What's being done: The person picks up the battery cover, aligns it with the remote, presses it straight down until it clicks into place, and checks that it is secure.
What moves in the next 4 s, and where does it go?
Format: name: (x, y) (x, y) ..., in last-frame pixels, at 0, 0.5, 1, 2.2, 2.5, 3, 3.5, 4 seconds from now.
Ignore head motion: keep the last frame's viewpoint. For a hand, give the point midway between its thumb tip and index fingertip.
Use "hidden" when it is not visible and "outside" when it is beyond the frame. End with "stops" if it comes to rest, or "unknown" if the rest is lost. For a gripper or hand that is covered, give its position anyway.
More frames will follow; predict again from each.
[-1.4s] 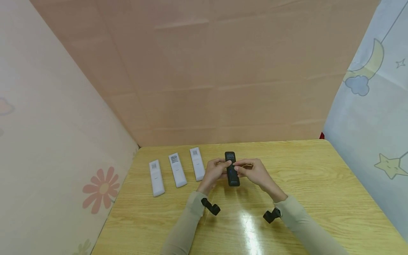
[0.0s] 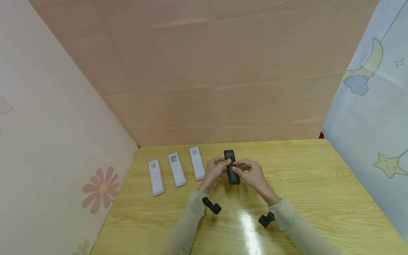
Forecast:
black remote control: (232, 167) (232, 167) (232, 167) (232, 167) (231, 166) (229, 163) (226, 161) (223, 157)
left hand: (233, 160) (233, 160) (233, 161) (233, 160) (233, 159) (229, 157) (225, 154) (222, 151)

